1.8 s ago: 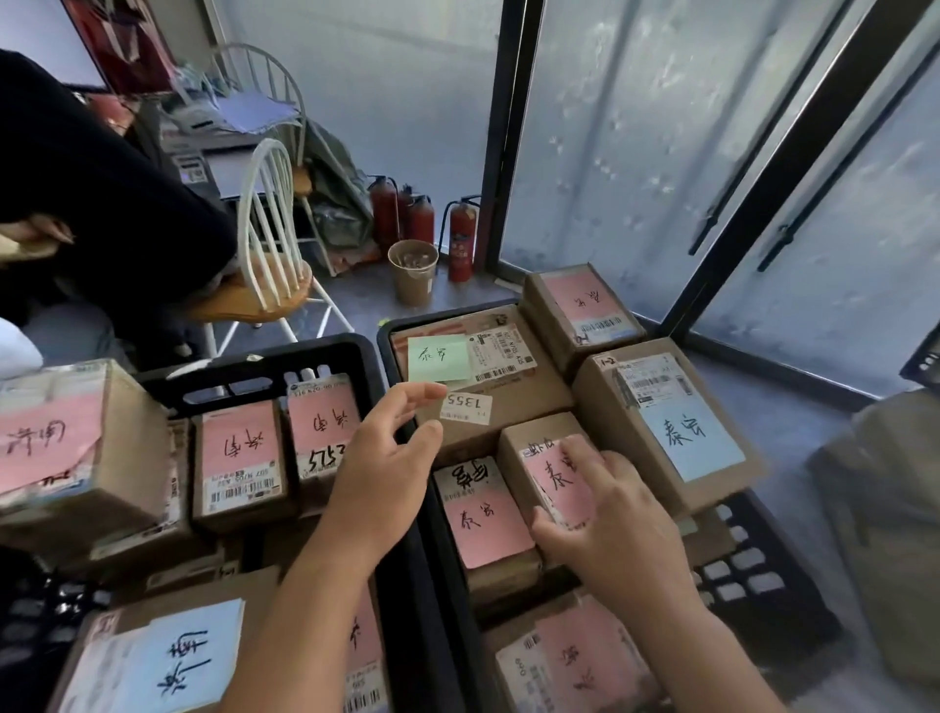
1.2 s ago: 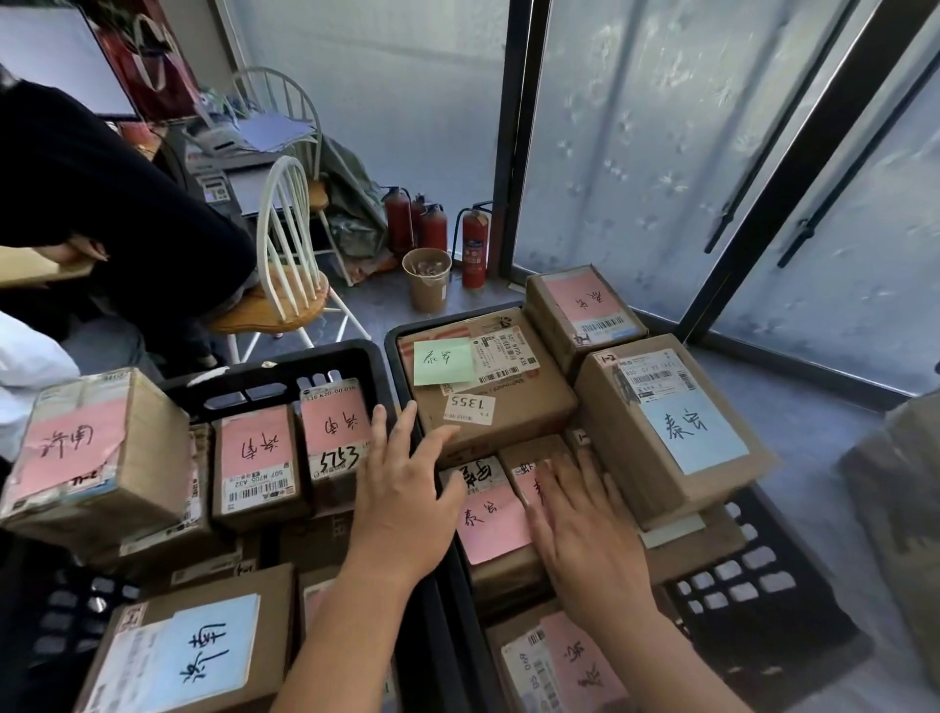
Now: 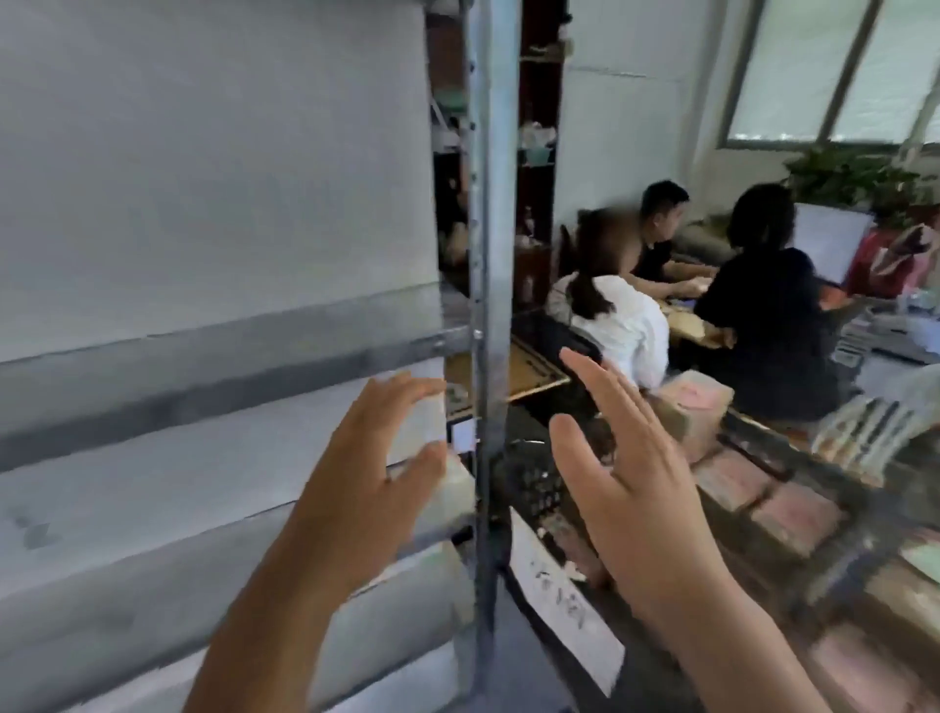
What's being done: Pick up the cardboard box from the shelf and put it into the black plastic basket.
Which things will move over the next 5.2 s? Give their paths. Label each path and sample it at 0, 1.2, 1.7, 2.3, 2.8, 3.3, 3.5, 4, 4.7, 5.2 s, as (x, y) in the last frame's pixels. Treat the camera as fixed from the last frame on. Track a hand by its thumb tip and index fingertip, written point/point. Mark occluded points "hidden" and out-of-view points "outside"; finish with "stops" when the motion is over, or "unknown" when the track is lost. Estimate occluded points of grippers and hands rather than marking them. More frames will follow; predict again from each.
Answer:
cardboard box with pink Jinan note and red-marked label: hidden hidden hidden hidden hidden hidden outside outside outside (757, 512)

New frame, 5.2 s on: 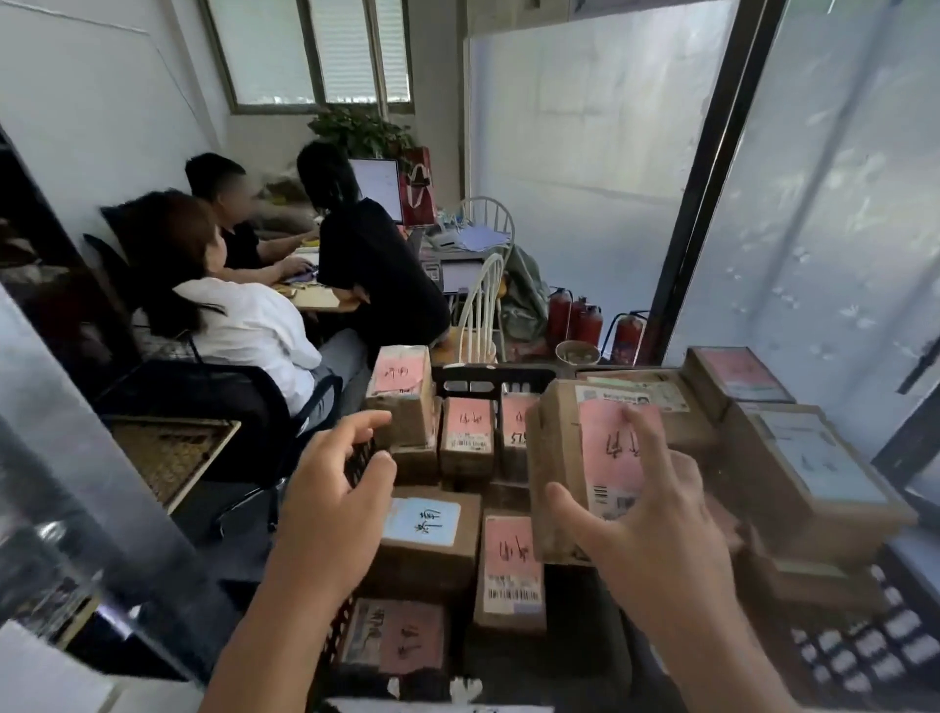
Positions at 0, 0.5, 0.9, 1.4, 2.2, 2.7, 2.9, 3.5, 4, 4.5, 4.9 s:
cardboard box with pink Jinan note and red-marked label: (599, 468) (473, 375) (460, 391) (461, 402) stops
left hand: (385, 452)/(398, 413) (341, 377)/(350, 356) (368, 372)/(375, 356) (398, 326)/(393, 284) unknown
right hand: (544, 489)/(626, 405) (436, 372)/(484, 348) (440, 378)/(473, 359) (434, 325)/(456, 268) unknown

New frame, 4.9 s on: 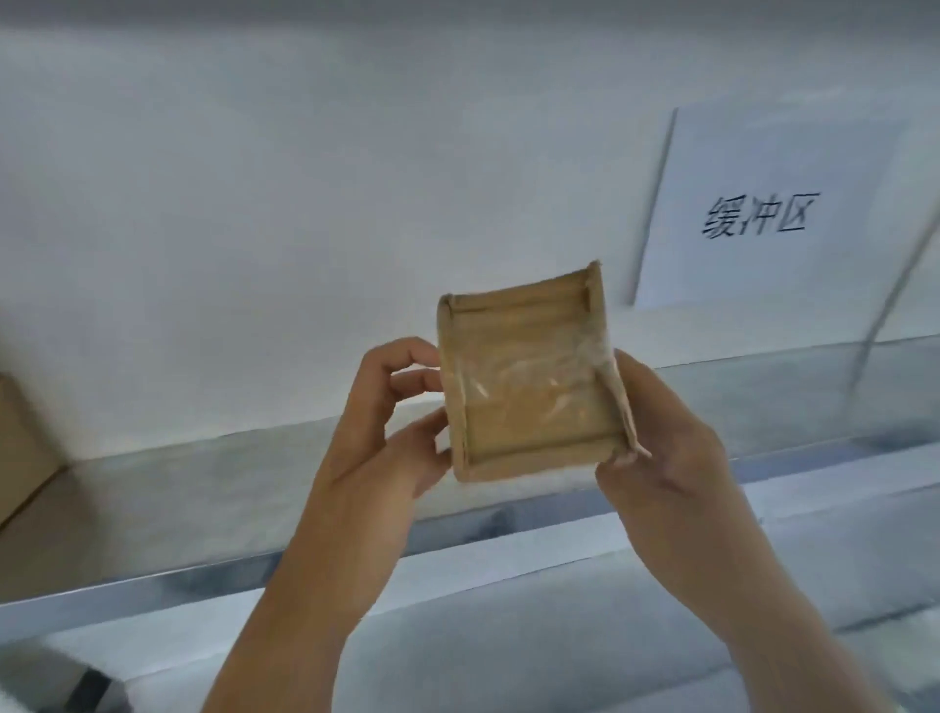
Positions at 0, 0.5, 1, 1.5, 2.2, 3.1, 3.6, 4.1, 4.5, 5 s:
long creased cardboard box with pink Tai'an note: (536, 375) outside outside outside outside outside outside hidden hidden hidden
left hand: (423, 449)/(463, 381) outside outside outside outside outside outside outside outside unknown
right hand: (607, 459)/(557, 375) outside outside outside outside unknown

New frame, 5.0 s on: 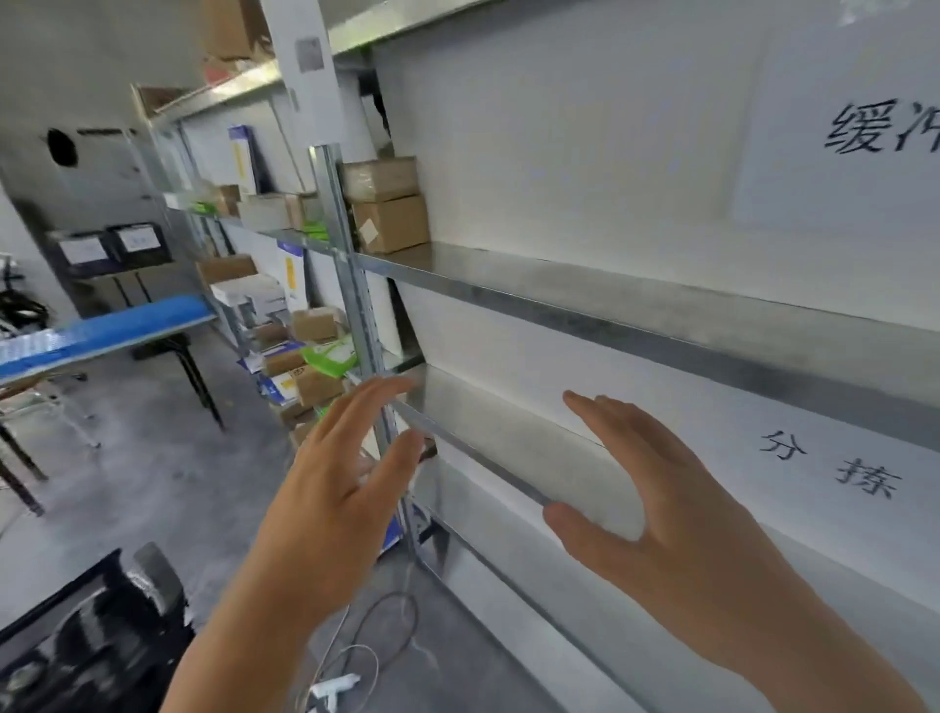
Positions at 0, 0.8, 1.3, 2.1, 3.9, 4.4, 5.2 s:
wide taped cardboard box with pink Jinan note: (380, 179) (380, 179) (380, 179) (381, 172) outside hidden hidden
left hand: (417, 424)/(414, 365) (325, 204)/(326, 187) (366, 147)/(370, 135) (370, 149)/(364, 157) (820, 282)/(869, 124) unknown
right hand: (547, 510)/(568, 376) (357, 228)/(370, 191) (354, 171)/(377, 153) (385, 156)/(383, 158) unknown

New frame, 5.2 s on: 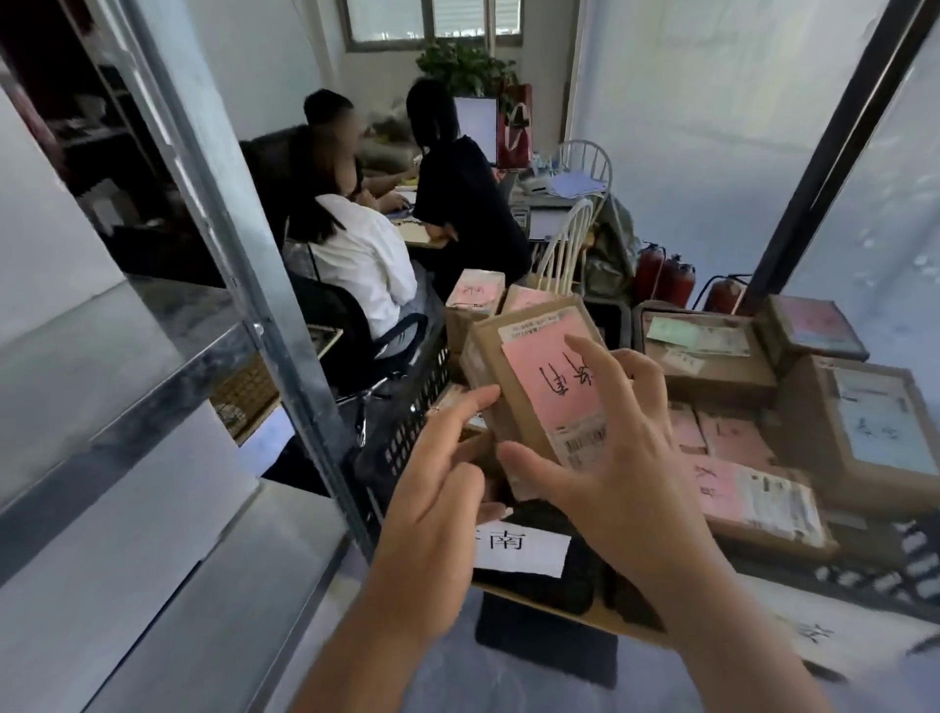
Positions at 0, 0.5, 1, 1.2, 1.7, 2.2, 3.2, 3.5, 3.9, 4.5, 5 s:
wide taped cardboard box with pink Jinan note: (546, 394) (472, 369) (470, 376) stops
left hand: (467, 463)/(504, 391) (391, 324)/(405, 304) (420, 302)/(429, 285) (437, 282)/(443, 258) (459, 330)/(424, 238) unknown
right hand: (502, 459)/(561, 339) (474, 397)/(468, 345) (466, 357)/(467, 319) (470, 313)/(471, 268) (487, 333)/(453, 242) unknown

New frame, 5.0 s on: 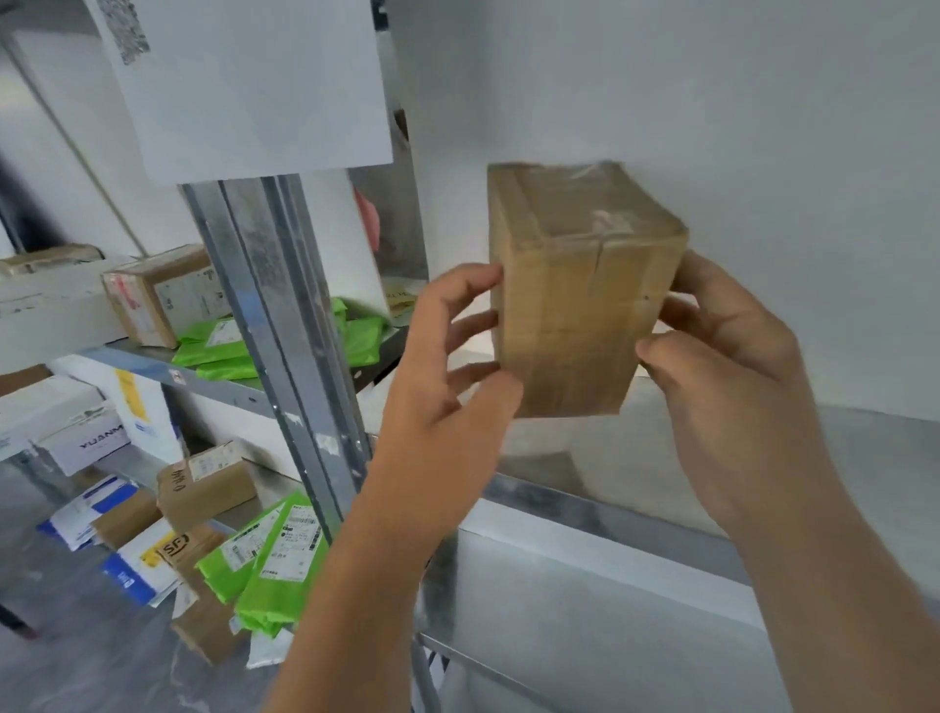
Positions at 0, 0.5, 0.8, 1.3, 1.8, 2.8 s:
cardboard box with white end sticker and pink Tai'an note: (580, 290) outside hidden hidden hidden hidden
left hand: (494, 371)/(502, 282) outside unknown

